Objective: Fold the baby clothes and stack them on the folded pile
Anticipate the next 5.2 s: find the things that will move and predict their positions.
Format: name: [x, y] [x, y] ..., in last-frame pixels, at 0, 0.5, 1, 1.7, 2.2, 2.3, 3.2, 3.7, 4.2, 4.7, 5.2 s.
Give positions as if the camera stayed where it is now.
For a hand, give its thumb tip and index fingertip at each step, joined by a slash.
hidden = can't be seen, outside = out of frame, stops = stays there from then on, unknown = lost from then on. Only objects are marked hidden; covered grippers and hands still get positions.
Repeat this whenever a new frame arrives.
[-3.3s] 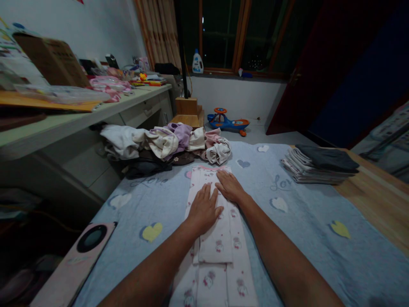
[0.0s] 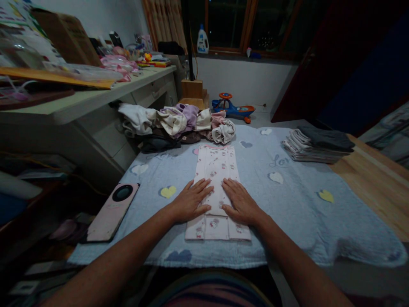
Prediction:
pale pink printed baby top: [217, 191] [218, 191] [219, 192] [218, 196] [218, 196] [217, 196] stops
left hand: [210, 208]/[213, 189] [210, 208]/[215, 195] [215, 206]/[219, 195] [218, 179]/[220, 177] [217, 178]/[215, 166] [217, 178]/[215, 166] [222, 169]/[220, 159] [223, 169]/[220, 159] [223, 169]/[220, 159] [222, 168]/[219, 158] [218, 158]/[213, 151]
right hand: [223, 207]/[222, 185] [225, 208]/[221, 187] [229, 193]/[221, 186] [218, 172]/[216, 162] [218, 167]/[215, 159] [216, 166]/[213, 159] [222, 161]/[222, 153] [222, 159]/[228, 149] [223, 159]/[223, 150] [224, 161]/[222, 151] [222, 163]/[220, 154]

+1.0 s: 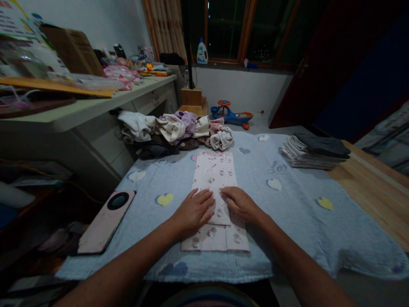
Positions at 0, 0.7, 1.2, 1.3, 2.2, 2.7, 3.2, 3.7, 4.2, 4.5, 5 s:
left hand: [212, 215]/[217, 203] [216, 186]/[218, 184] [215, 185]/[213, 172] [215, 185]/[213, 172] [220, 175]/[219, 165] [221, 176]/[219, 166] [221, 175]/[218, 165] [220, 174]/[217, 164] [216, 165]/[211, 157] [216, 165]/[213, 154] [215, 165]/[214, 158]
right hand: [227, 200]/[218, 193] [216, 179]/[214, 168] [216, 174]/[213, 165] [214, 173]/[211, 166] [220, 168]/[221, 159] [220, 165]/[226, 155] [221, 165]/[222, 157] [222, 167]/[220, 157] [220, 169]/[218, 161] [220, 169]/[218, 161] [221, 168]/[222, 158]

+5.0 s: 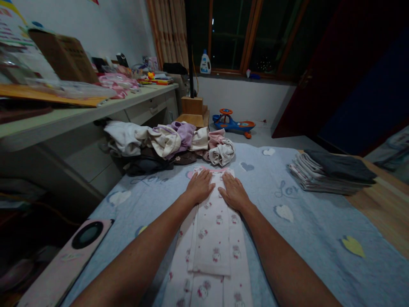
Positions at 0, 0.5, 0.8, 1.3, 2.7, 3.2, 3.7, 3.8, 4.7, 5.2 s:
left hand: [214, 185]/[212, 175] [213, 194]/[213, 182] [215, 210]/[218, 195] [216, 212]/[218, 197] [208, 206]/[215, 197] [204, 201]/[212, 195] [204, 201]/[212, 196] [206, 203]/[213, 197] [207, 204]/[213, 197] [209, 206]/[215, 198]
right hand: [220, 188]/[222, 176] [221, 189]/[219, 178] [222, 189]/[219, 178] [224, 187]/[220, 179] [222, 220]/[216, 207] [212, 241]/[207, 213] [218, 243]/[205, 237] [218, 231]/[206, 229] [216, 261]/[205, 266] [219, 223]/[213, 209]

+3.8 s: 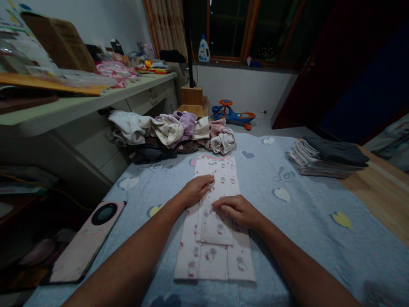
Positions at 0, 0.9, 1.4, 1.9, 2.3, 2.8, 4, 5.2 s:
left hand: [209, 187]/[215, 181] [210, 188]/[216, 182] [212, 189]/[217, 182] [213, 198]/[218, 188] [209, 225]/[211, 202] [205, 239]/[213, 218] [193, 266]/[208, 244] [172, 267]/[189, 260]
right hand: [222, 209]/[211, 207] [220, 232]/[211, 236] [222, 203]/[217, 191] [218, 229]/[217, 201] [216, 242]/[218, 204] [223, 250]/[214, 220] [237, 276]/[220, 243] [249, 264]/[239, 260]

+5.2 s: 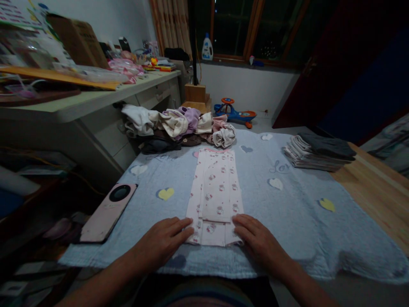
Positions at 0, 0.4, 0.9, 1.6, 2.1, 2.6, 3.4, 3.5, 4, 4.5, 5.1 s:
pale pink printed baby top: [215, 196] [216, 197] [215, 196] [217, 182] [217, 174] stops
left hand: [178, 236]/[193, 231] [185, 230]/[198, 226] [193, 223]/[203, 212] [202, 204]/[211, 202] [203, 164]/[209, 170] [208, 181]/[211, 169] [206, 178]/[200, 162] [206, 178]/[200, 162] [207, 175]/[206, 168] [206, 178]/[202, 166] [204, 179]/[196, 163]
right hand: [243, 235]/[235, 232] [242, 235]/[232, 228] [231, 233]/[223, 217] [236, 200]/[226, 202] [230, 171]/[225, 169] [230, 177]/[226, 170] [234, 173]/[240, 161] [233, 173]/[239, 161] [233, 176]/[239, 162] stops

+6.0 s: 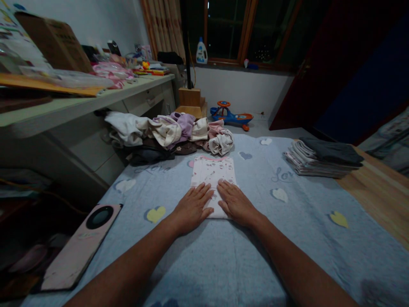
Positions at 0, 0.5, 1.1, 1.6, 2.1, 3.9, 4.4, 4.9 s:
right hand: [220, 202]/[216, 187] [217, 207]/[212, 189] [228, 189]/[226, 185] [229, 186]/[232, 179] [222, 195]/[220, 181] [212, 198]/[207, 187] [210, 199]/[203, 189] unknown

